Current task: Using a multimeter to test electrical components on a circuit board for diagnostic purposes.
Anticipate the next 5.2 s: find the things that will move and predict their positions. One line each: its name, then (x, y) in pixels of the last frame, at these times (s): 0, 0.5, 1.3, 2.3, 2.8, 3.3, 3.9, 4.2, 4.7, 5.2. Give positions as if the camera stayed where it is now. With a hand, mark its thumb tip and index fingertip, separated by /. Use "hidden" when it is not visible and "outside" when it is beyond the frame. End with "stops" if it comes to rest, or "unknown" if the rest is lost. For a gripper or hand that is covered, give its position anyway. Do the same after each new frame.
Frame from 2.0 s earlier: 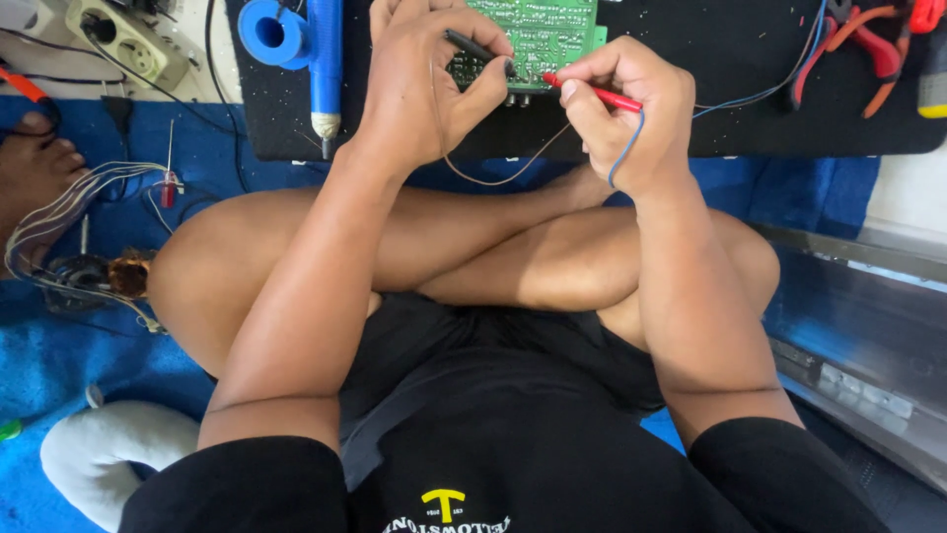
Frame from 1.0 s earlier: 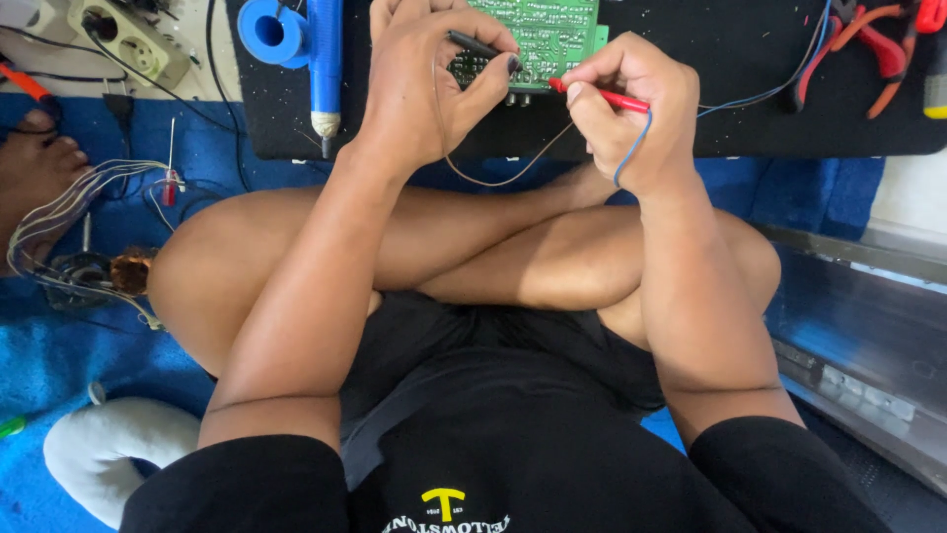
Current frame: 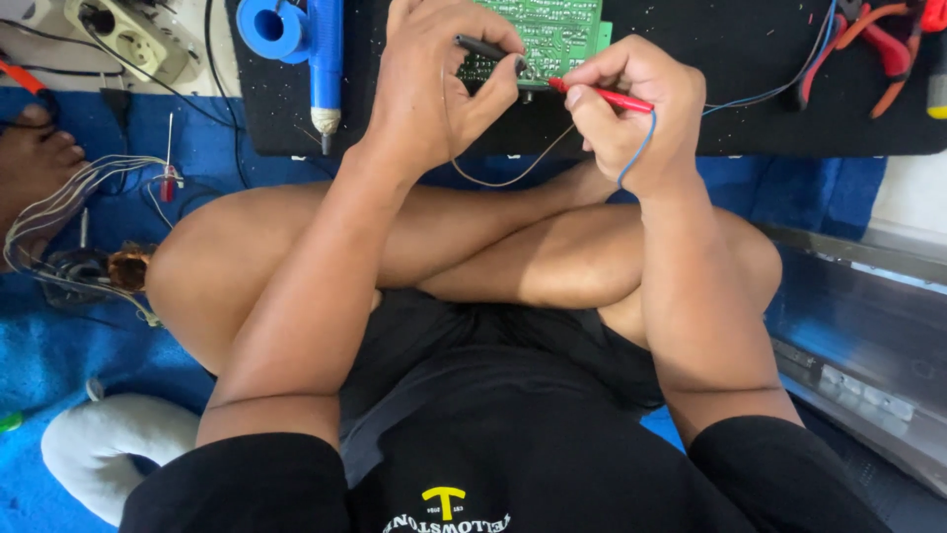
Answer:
red multimeter probe: (604, 95) (590, 97) (594, 93) (595, 89) (716, 0) outside outside stops
black multimeter probe: (488, 50) (489, 50) (482, 39) (535, 91) (657, 29) outside outside outside stops
left hand: (509, 69)/(508, 55) (509, 70)/(510, 53) (505, 64)/(507, 45) (563, 101)/(543, 77) (442, 150)/(366, 93) outside (469, 45)/(541, 25) (578, 233)/(592, 119) (545, 279)/(585, 126) (450, 32)/(554, 110)
right hand: (578, 91)/(578, 84) (562, 97)/(565, 85) (569, 90)/(570, 81) (561, 93)/(556, 65) outside outside outside (632, 34)/(501, 24) (543, 71)/(493, 119) (573, 418)/(405, 278)

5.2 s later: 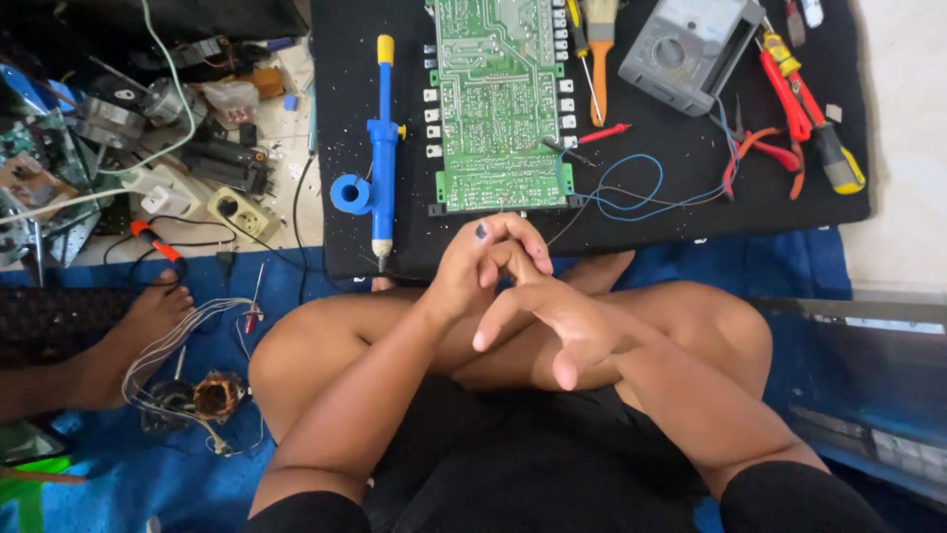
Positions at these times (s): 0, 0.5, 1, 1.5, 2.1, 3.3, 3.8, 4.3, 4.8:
left hand: (485, 223)/(545, 252) (524, 233)/(541, 269) (577, 320)/(576, 298) (576, 298)/(560, 283) (574, 297)/(575, 227) (472, 220)/(506, 204) (485, 221)/(503, 264) (518, 261)/(522, 284) (477, 252)/(505, 268)
right hand: (566, 397)/(470, 339) (575, 407)/(488, 355) (660, 274)/(530, 281) (590, 275)/(530, 268) (551, 274)/(531, 290) (584, 205)/(564, 232) (562, 210)/(539, 211) (489, 295)/(475, 225) (499, 295)/(476, 216)

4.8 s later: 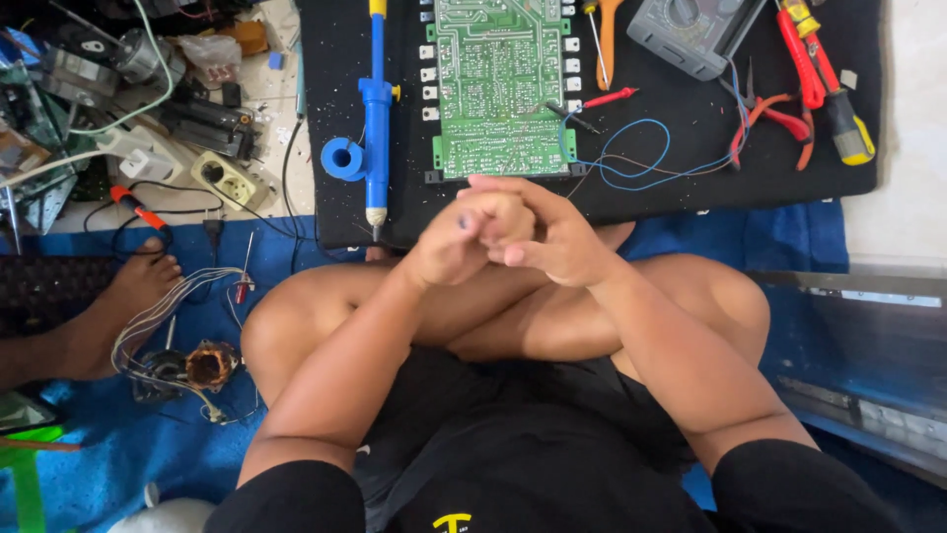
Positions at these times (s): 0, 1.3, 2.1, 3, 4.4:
left hand: (473, 218)/(502, 235) (474, 254)/(533, 234) (497, 252)/(521, 244) (531, 241)/(510, 250) (449, 193)/(511, 234)
right hand: (495, 264)/(472, 180) (492, 254)/(531, 254) (489, 265)/(482, 220) (503, 238)/(482, 194) (635, 168)/(598, 141)

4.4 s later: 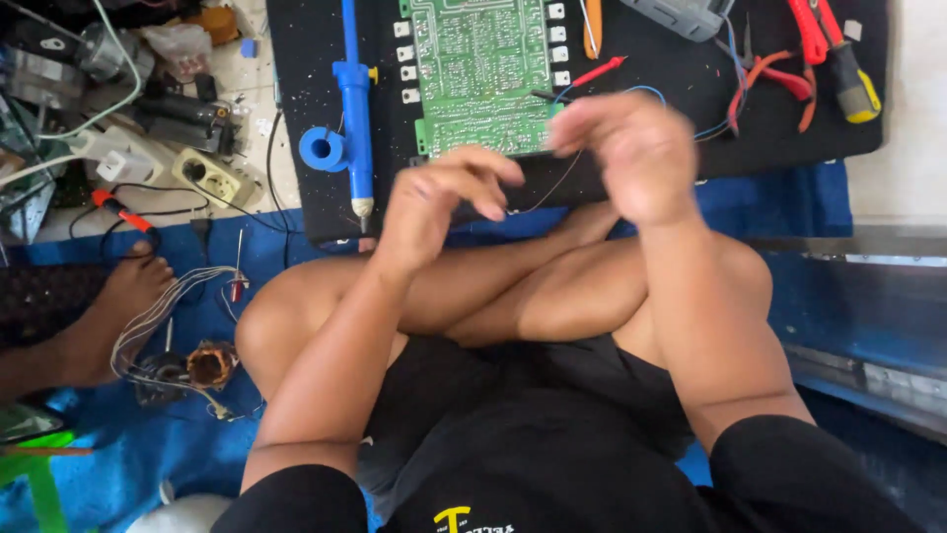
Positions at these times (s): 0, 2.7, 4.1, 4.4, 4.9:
red multimeter probe: (598, 71) hidden hidden (658, 104) (647, 116)
black multimeter probe: (552, 98) hidden hidden (450, 167) (441, 152)
left hand: (421, 184)/(492, 221) (450, 175)/(448, 185) (468, 164)/(463, 149) (469, 175)/(472, 155) (472, 142)/(462, 117)
right hand: (616, 144)/(578, 117) (609, 186)/(586, 182) (635, 78)/(643, 71) (648, 111)/(638, 93) (626, 118)/(629, 97)

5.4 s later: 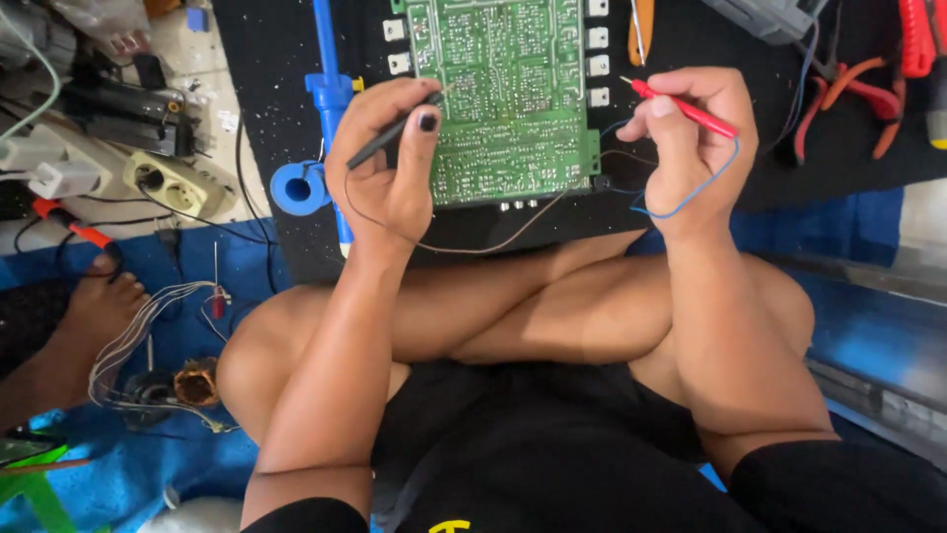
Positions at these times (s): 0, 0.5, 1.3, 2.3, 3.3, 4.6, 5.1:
red multimeter probe: (685, 110) (670, 136) (646, 120) (649, 115) (647, 109) (623, 128) (610, 127)
black multimeter probe: (391, 133) (422, 164) (490, 187) (495, 189) (495, 189) (452, 169) (470, 185)
left hand: (433, 117)/(426, 95) (463, 152)/(456, 126) (510, 171)/(512, 161) (515, 178)/(518, 166) (517, 177)/(519, 166) (486, 156)/(478, 137) (502, 171)/(495, 154)
right hand: (664, 106)/(664, 84) (641, 133)/(652, 110) (619, 115)/(620, 106) (628, 109)/(624, 102) (623, 101)/(618, 97) (606, 128)/(599, 114) (587, 123)/(586, 113)

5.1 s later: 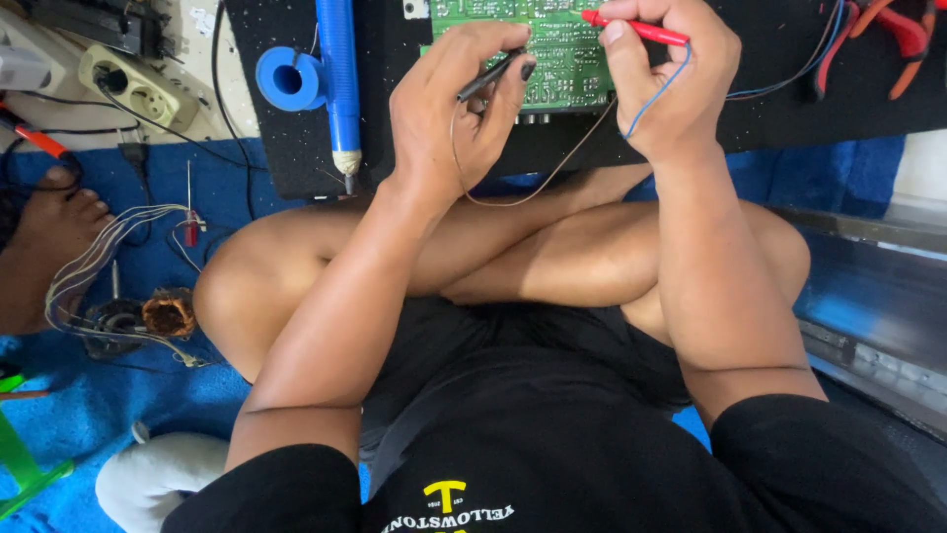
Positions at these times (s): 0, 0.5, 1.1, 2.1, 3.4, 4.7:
red multimeter probe: (638, 28) (638, 27) (655, 20) (673, 18) (595, 88) (581, 74)
black multimeter probe: (488, 76) (486, 75) (414, 41) (471, 71) (450, 58) (454, 64)
left hand: (524, 64)/(522, 34) (521, 61)/(520, 36) (455, 23)/(443, 3) (504, 56)/(506, 32) (491, 53)/(483, 33) (491, 62)/(483, 44)
right hand: (613, 24)/(614, 11) (612, 22)/(613, 17) (634, 22)/(631, 9) (650, 17)/outside (568, 82)/(568, 73) (559, 70)/(556, 61)

